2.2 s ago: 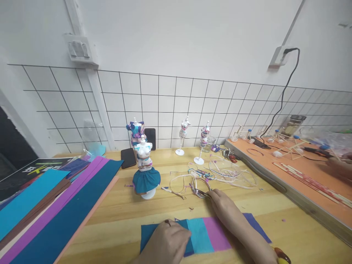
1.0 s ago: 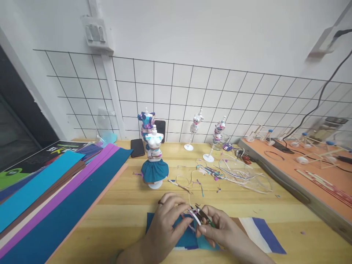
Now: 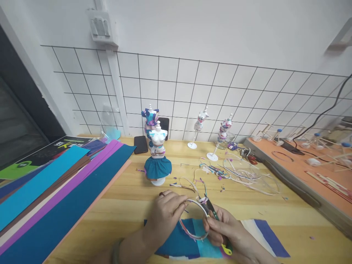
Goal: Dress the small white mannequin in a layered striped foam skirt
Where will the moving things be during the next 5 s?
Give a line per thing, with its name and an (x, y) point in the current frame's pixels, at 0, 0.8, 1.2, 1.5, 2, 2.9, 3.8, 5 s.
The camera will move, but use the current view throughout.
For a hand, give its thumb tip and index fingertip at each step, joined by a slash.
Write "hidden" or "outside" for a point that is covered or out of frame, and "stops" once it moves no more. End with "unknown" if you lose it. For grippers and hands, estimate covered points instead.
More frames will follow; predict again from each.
thin roll of double-sided tape: (194, 219) (195, 215) (193, 214) (193, 208) (189, 216) (190, 225) (204, 241) (199, 243)
yellow and black thread snips: (218, 224) (207, 217) (209, 216) (211, 207) (215, 203) (223, 191) (229, 196) (229, 196)
white tape scrap strip: hidden hidden hidden hidden hidden (193, 192) (198, 195) (174, 194)
left hand: (185, 203)/(190, 200) (189, 212)/(190, 203) (186, 206)/(187, 213) (185, 205)/(191, 203) (181, 200)/(188, 198) (187, 206)/(190, 205) (194, 221)/(192, 213) (182, 201)/(181, 215)
right hand: (208, 219)/(207, 227) (199, 221)/(206, 225) (202, 216)/(207, 221) (210, 214)/(206, 209) (217, 200)/(213, 210) (225, 193)/(220, 193) (200, 216)/(198, 218) (208, 226)/(196, 215)

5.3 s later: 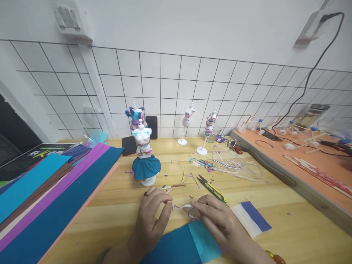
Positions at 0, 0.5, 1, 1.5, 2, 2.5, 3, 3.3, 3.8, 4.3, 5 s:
thin roll of double-sided tape: (194, 213) (196, 216) (201, 217) (203, 205) (200, 180) (202, 185) (196, 188) (196, 187) (207, 179) (206, 183) (206, 183)
yellow and black thread snips: (212, 190) (212, 190) (212, 190) (212, 190) (212, 190) (212, 190) (212, 190) (210, 187) (220, 182) (236, 187) (193, 210)
white tape scrap strip: (167, 188) (170, 189) (171, 189) (177, 185) (173, 175) (173, 175) (173, 175) (173, 175) (173, 175) (168, 177) (165, 179)
left hand: (167, 203)/(172, 205) (183, 206)/(181, 221) (181, 208)/(184, 216) (179, 206)/(181, 196) (166, 196)/(169, 197) (167, 202)/(171, 201) (167, 202)/(170, 198) (167, 203)/(169, 201) (167, 205)/(167, 207) (166, 202)/(165, 206) (168, 205)/(167, 205)
right hand: (204, 214)/(188, 205) (206, 215)/(188, 207) (199, 207)/(192, 210) (204, 207)/(196, 207) (213, 193)/(205, 189) (208, 193)/(200, 187) (203, 194)/(196, 180) (216, 192)/(206, 184) (230, 189)/(219, 180) (241, 186)/(240, 194) (193, 203)/(195, 223)

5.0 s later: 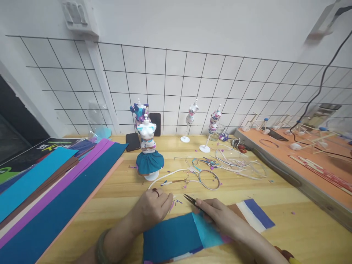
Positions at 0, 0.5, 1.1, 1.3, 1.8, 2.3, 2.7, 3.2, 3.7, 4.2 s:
thin roll of double-sided tape: (209, 180) (209, 180) (209, 180) (209, 180) (200, 174) (190, 186) (197, 183) (205, 176) (205, 177) (201, 180)
yellow and black thread snips: (196, 204) (193, 204) (234, 177) (232, 175) (239, 186) stops
white tape scrap strip: (168, 175) (169, 175) (174, 170) stops
left hand: (171, 199)/(170, 199) (174, 206)/(179, 202) (165, 187)/(157, 190) (167, 189)/(160, 189) (171, 194)/(174, 180) (169, 192)/(173, 192) (165, 189)/(168, 194) (167, 189)/(168, 193) (160, 188)/(168, 179) (166, 188)/(173, 184)
right hand: (196, 198)/(197, 217) (191, 196)/(192, 211) (235, 180)/(234, 180) (228, 180)/(229, 175) (205, 188)/(202, 188) (199, 201)/(193, 202) (205, 197)/(199, 198) (213, 192)/(206, 191) (213, 192)/(206, 191) (208, 197)/(202, 195)

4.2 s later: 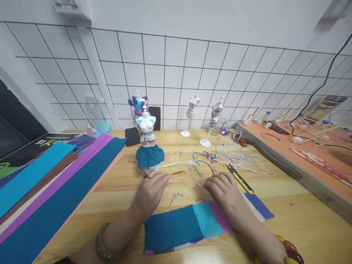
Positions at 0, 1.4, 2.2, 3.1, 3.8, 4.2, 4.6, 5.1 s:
thin roll of double-sided tape: (202, 173) (215, 165) (204, 173) (213, 169) (214, 171) (210, 172) (203, 178) (216, 187)
left hand: (166, 182)/(174, 177) (168, 183)/(169, 191) (168, 187)/(174, 189) (165, 184)/(171, 185) (173, 196)/(177, 196) (169, 191)/(175, 191) (164, 182)/(170, 181) (171, 185)/(174, 189)
right hand: (208, 190)/(203, 188) (220, 180)/(215, 178) (214, 191)/(204, 188) (215, 187)/(211, 185) (216, 188)/(209, 184) (215, 190)/(205, 183) (211, 190)/(207, 172) (213, 186)/(209, 173)

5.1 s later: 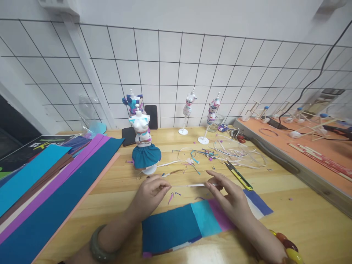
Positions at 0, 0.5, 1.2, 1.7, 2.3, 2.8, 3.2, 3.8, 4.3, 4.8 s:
thin roll of double-sided tape: (215, 185) (203, 187) (204, 190) (199, 192) (187, 209) (191, 208) (189, 209) (180, 188) (176, 146) (178, 132)
left hand: (168, 185)/(171, 189) (175, 191)/(171, 194) (173, 191)/(169, 193) (173, 192)/(174, 194) (178, 192)/(175, 197) (182, 198)/(179, 202) (181, 198)/(178, 202) (169, 182)/(167, 188) (150, 190)/(163, 179) (141, 156)/(152, 152)
right hand: (211, 185)/(207, 172) (213, 184)/(211, 172) (213, 184)/(213, 173) (216, 184)/(211, 172) (204, 188)/(199, 181) (191, 197)/(191, 202) (196, 185)/(198, 199) (183, 174)/(181, 177) (172, 158)/(173, 166) (171, 143)/(170, 144)

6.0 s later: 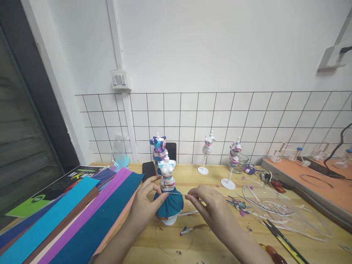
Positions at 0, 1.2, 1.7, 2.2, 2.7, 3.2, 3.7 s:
thin roll of double-sided tape: (198, 198) (200, 215) (206, 186) (208, 205) (205, 219) (199, 220) (201, 223)
small white mannequin with teal skirt: (168, 186) (169, 193) (166, 193) (162, 192) (170, 200) (177, 205) (177, 207)
left hand: (167, 192)/(162, 198) (164, 187)/(159, 184) (166, 191)/(161, 183) (164, 195)/(164, 181) (170, 191)/(164, 183) (178, 197)/(178, 188) (180, 200)/(176, 191)
right hand: (190, 196)/(189, 200) (195, 197)/(197, 204) (203, 178)/(202, 180) (198, 192)/(203, 199) (201, 202)/(203, 209) (191, 199)/(195, 207) (186, 199)/(197, 206)

